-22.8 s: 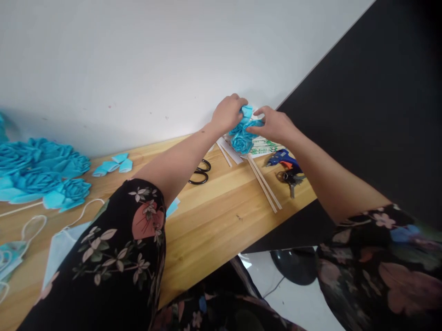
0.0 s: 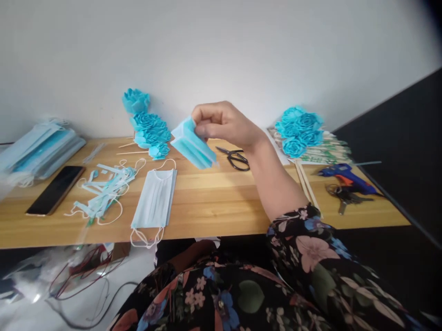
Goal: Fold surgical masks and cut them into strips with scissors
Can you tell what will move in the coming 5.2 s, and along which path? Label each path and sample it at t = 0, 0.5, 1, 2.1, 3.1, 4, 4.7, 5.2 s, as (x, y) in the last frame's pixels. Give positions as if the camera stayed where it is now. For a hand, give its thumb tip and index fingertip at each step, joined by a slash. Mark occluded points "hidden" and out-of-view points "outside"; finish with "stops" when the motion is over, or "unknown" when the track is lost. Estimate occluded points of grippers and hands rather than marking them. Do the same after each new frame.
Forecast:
blue pleated mask piece: (193, 145) (186, 161) (199, 140) (224, 152) (207, 155) (212, 145) (204, 176) (204, 176)
white mask layer piece: hidden hidden hidden hidden (200, 167) (205, 169) (200, 165) (234, 136)
small stack of surgical masks with ear loops: (155, 199) (155, 199) (155, 199) (155, 199) (155, 199) (155, 199) (155, 199) (169, 198)
right hand: (191, 135)/(190, 137) (182, 154)/(185, 153) (195, 137)/(196, 139) (218, 148)/(223, 153) (212, 153)/(212, 157) (223, 143)/(222, 148) (207, 159)/(206, 158) (234, 134)/(235, 133)

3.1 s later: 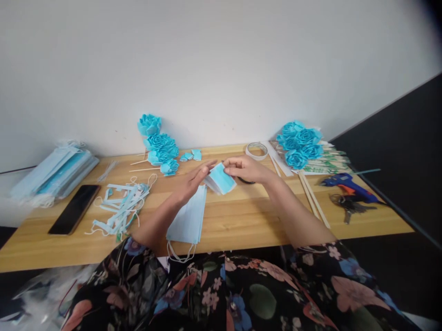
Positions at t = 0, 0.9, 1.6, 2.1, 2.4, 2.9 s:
blue pleated mask piece: (222, 178) (222, 164) (217, 194) stops
white mask layer piece: (212, 185) (215, 185) (210, 182) (239, 153) (232, 155) (238, 166)
small stack of surgical masks with ear loops: (189, 217) (189, 217) (189, 217) (185, 216) (172, 214) (172, 213)
left hand: (208, 167)/(216, 163) (215, 175)/(213, 167) (209, 169)/(209, 171) (195, 193)/(198, 192) (181, 194)/(184, 192) unknown
right hand: (223, 172)/(222, 174) (230, 160)/(229, 164) (217, 176)/(214, 173) (241, 151)/(240, 149) (236, 154)/(237, 153) (242, 151)/(237, 157)

